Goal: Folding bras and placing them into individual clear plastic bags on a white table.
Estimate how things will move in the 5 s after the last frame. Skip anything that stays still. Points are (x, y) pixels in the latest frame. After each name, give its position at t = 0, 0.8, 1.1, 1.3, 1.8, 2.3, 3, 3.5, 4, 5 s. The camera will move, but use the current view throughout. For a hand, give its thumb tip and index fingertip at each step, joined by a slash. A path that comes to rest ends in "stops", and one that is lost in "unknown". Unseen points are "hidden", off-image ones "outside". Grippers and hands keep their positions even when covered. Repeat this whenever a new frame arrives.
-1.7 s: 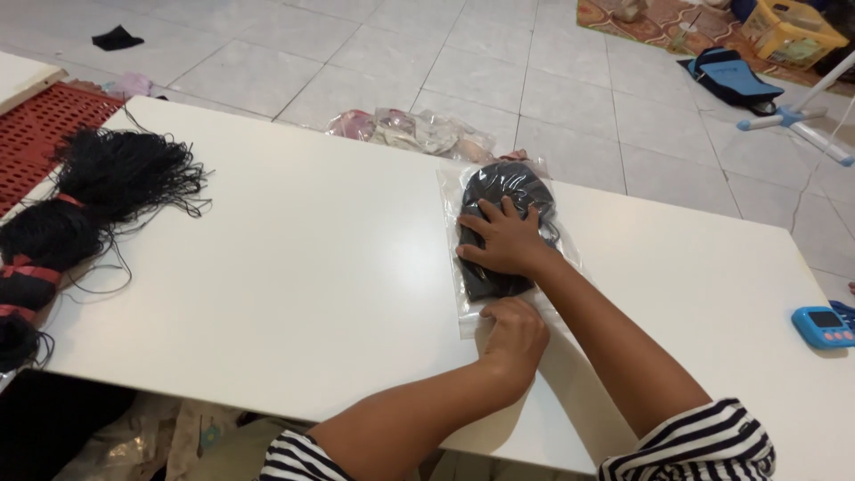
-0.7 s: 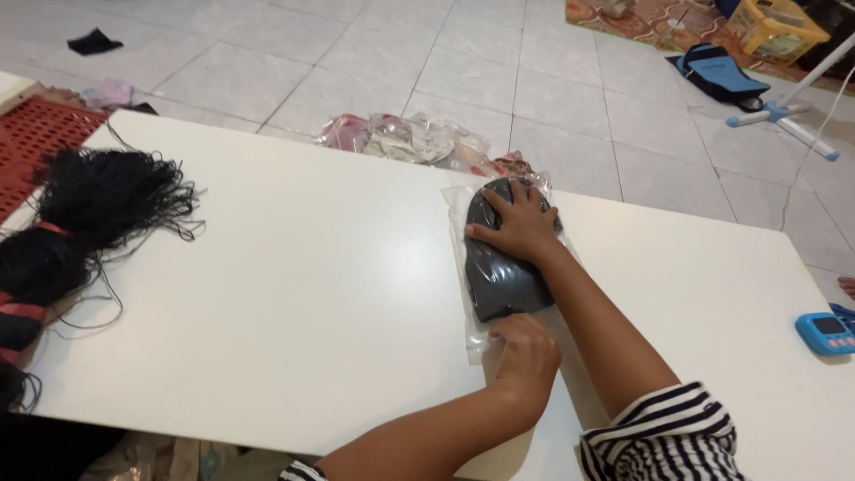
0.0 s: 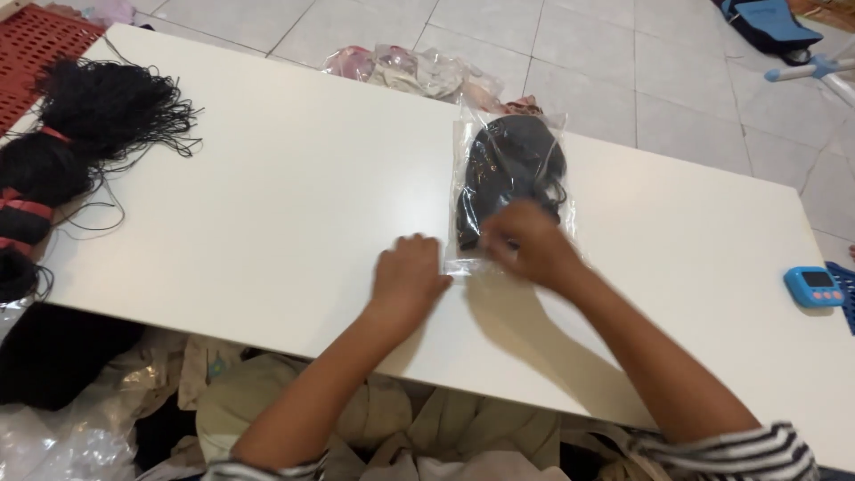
black bra in clear plastic bag: (512, 184) (505, 189) (509, 190) (507, 192) (503, 197) (493, 193) (507, 198) (501, 208) (502, 212) (500, 218)
left hand: (445, 275)/(437, 256) (460, 265)/(451, 280) (460, 274)/(452, 290) (459, 279)/(452, 290) (456, 282)/(451, 293) (454, 288)/(445, 291) (443, 290)/(440, 282) (443, 294)/(438, 289) (462, 309)/(456, 293) (461, 306)/(461, 303)
right hand: (487, 234)/(493, 228) (471, 266)/(465, 261) (464, 258)/(464, 257) (466, 256)/(467, 256) (474, 157)/(475, 136) (447, 165)/(449, 139) (446, 246)/(448, 243) (466, 305)/(459, 295) (474, 292)/(475, 294) (472, 301)/(472, 305)

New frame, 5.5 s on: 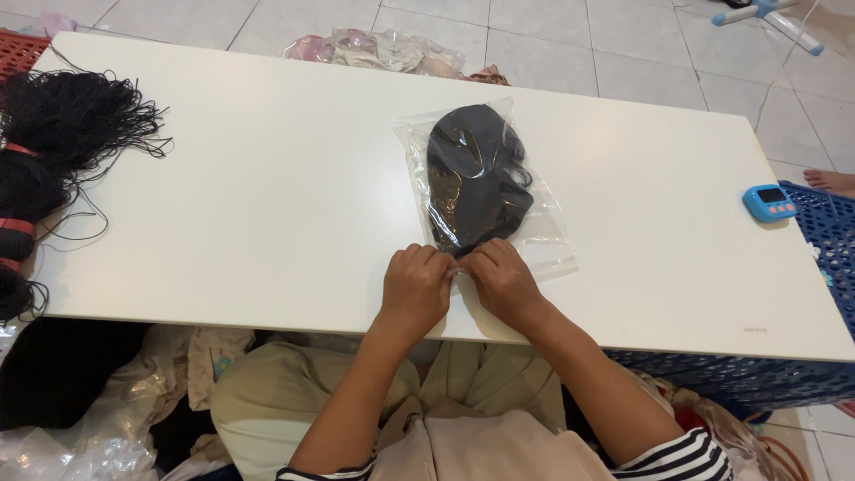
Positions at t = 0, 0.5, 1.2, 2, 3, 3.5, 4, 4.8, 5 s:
black bra in clear plastic bag: (477, 180) (478, 180) (480, 181) (480, 182) (439, 171) (381, 25) (342, 58) hidden hidden
blue digital timer: (768, 203) (768, 203) (768, 203) (768, 203) (768, 203) (768, 203) (768, 203) (768, 182) (770, 182)
left hand: (451, 269)/(451, 267) (450, 268)/(447, 263) (445, 270)/(444, 270) (447, 261)/(449, 263) (455, 263)/(432, 250) (442, 271)/(418, 238) (434, 284)/(417, 254) stops
right hand: (460, 262)/(463, 266) (464, 257)/(464, 261) (466, 257)/(467, 261) (486, 258)/(494, 258) (494, 192)/(505, 199) (381, 81)/(383, 40) (674, 169)/(695, 140) (745, 210)/(799, 179) (747, 208)/(800, 176)

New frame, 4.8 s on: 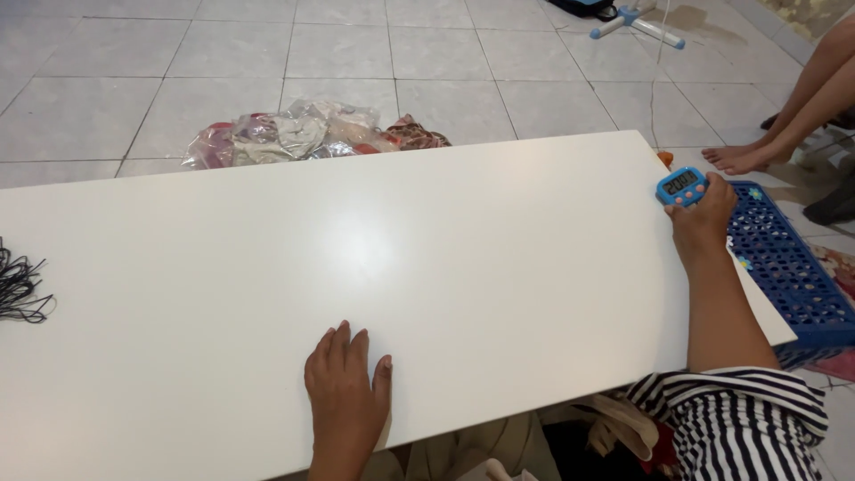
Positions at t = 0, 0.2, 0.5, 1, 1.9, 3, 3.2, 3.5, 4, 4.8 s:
pale beige bra: hidden hidden hidden hidden hidden outside outside outside (319, 425) outside
left hand: (388, 361)/(364, 337) (386, 362)/(363, 337) (384, 362)/(361, 338) (382, 364)/(360, 339) (384, 361)/(359, 334) (203, 439)/(183, 434) (180, 462)/(184, 466) (248, 437)/(256, 435) (319, 428)/(312, 414) outside
right hand: (670, 211)/(707, 175) (671, 208)/(708, 172) (671, 205)/(710, 170) (670, 200)/(706, 169) (614, 214)/(639, 183) (378, 432)/(352, 413) (417, 431)/(388, 403) (389, 425)/(370, 402) (354, 423)/(353, 408) (375, 431)/(351, 419)

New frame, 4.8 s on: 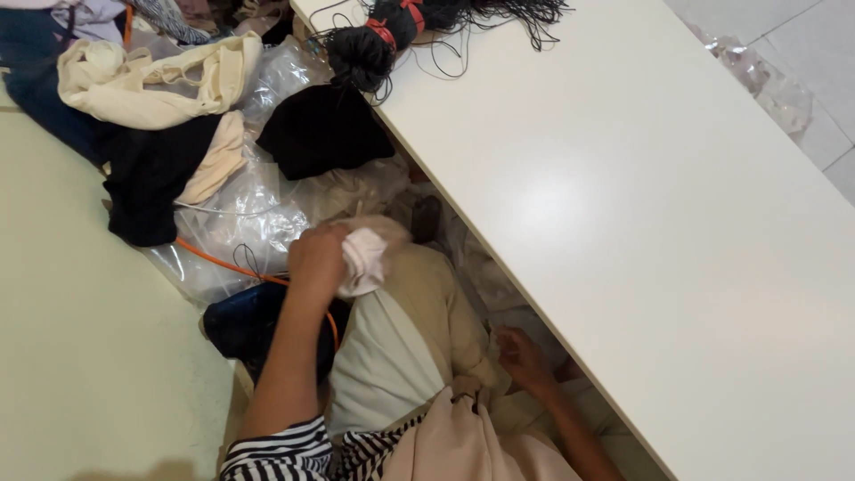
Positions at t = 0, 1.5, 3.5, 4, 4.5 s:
empty clear plastic bag: hidden hidden (746, 285) (695, 306) (680, 332)
spare clear plastic bags: hidden (350, 201) (375, 201) (344, 218) (344, 218)
pale beige bra: (363, 257) (345, 270) hidden hidden hidden
left hand: (344, 262)/(350, 241) (302, 183)/(301, 180) (319, 213)/(315, 204) unknown
right hand: (499, 358)/(496, 330) (506, 361)/(497, 352) (817, 364)/(848, 331) (804, 374)/(782, 348) (797, 355)/(774, 351)

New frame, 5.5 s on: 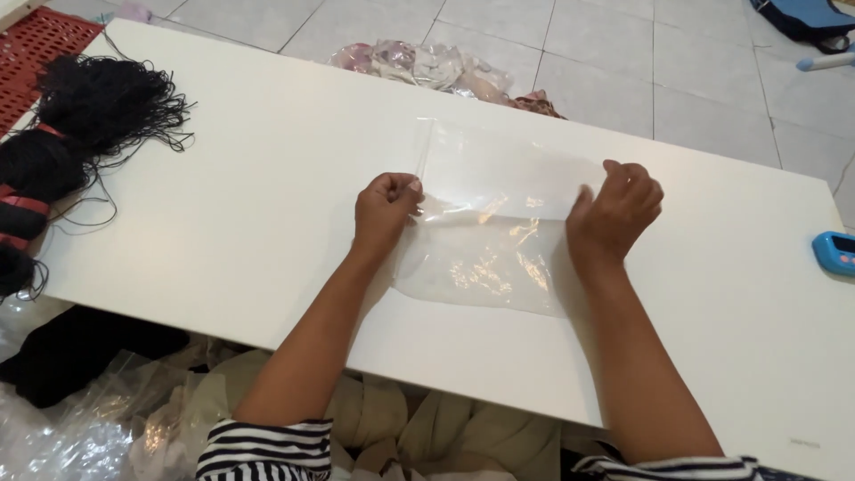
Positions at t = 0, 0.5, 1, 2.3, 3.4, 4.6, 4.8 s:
empty clear plastic bag: (494, 207) (478, 203) (478, 188) (445, 179) (402, 199) (375, 231) (374, 228)
left hand: (415, 187)/(414, 187) (437, 196)/(425, 222) (450, 202)/(427, 239) (415, 201)/(400, 210) (420, 195)/(415, 182) (376, 199)/(363, 171) (369, 195)/(345, 164)
right hand: (576, 193)/(598, 169) (504, 208)/(524, 183) (452, 253)/(464, 223) (451, 252)/(471, 210) (448, 245)/(440, 216) (444, 277)/(433, 248) (454, 270)/(445, 241)

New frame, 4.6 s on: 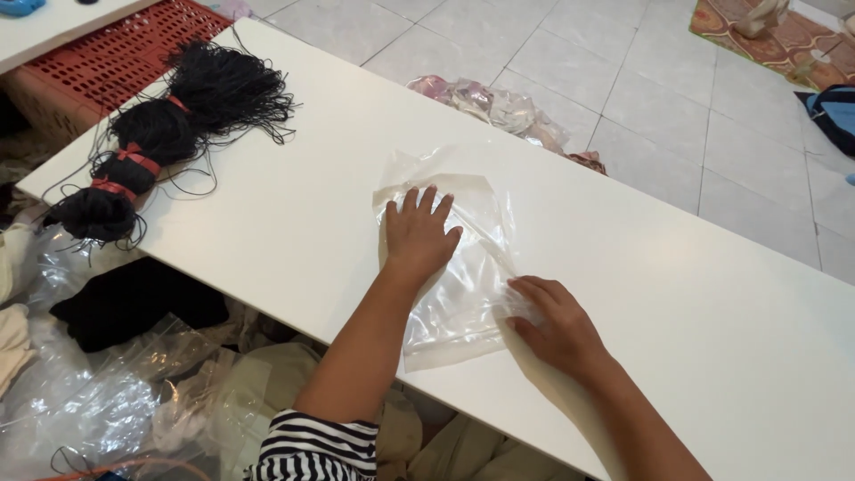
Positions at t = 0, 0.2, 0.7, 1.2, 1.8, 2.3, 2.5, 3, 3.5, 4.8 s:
empty clear plastic bag: (452, 261) (450, 258) (453, 264) (442, 252) (451, 234) (426, 224) (430, 231) (423, 232) (414, 230) (457, 286)
left hand: (457, 231)/(448, 203) (452, 226)/(433, 193) (436, 209)/(394, 174) (463, 227)/(422, 186) (464, 245)/(463, 228) (468, 302)/(466, 269) (470, 307)/(467, 273) (466, 313)/(457, 271) (453, 317)/(445, 275) (454, 371)/(444, 308)
right hand: (513, 319)/(509, 289) (520, 315)/(518, 285) (511, 318)/(516, 296) (505, 315)/(514, 284) (507, 301)/(541, 250) (527, 333)/(536, 293) (535, 365)/(535, 319) outside outside outside

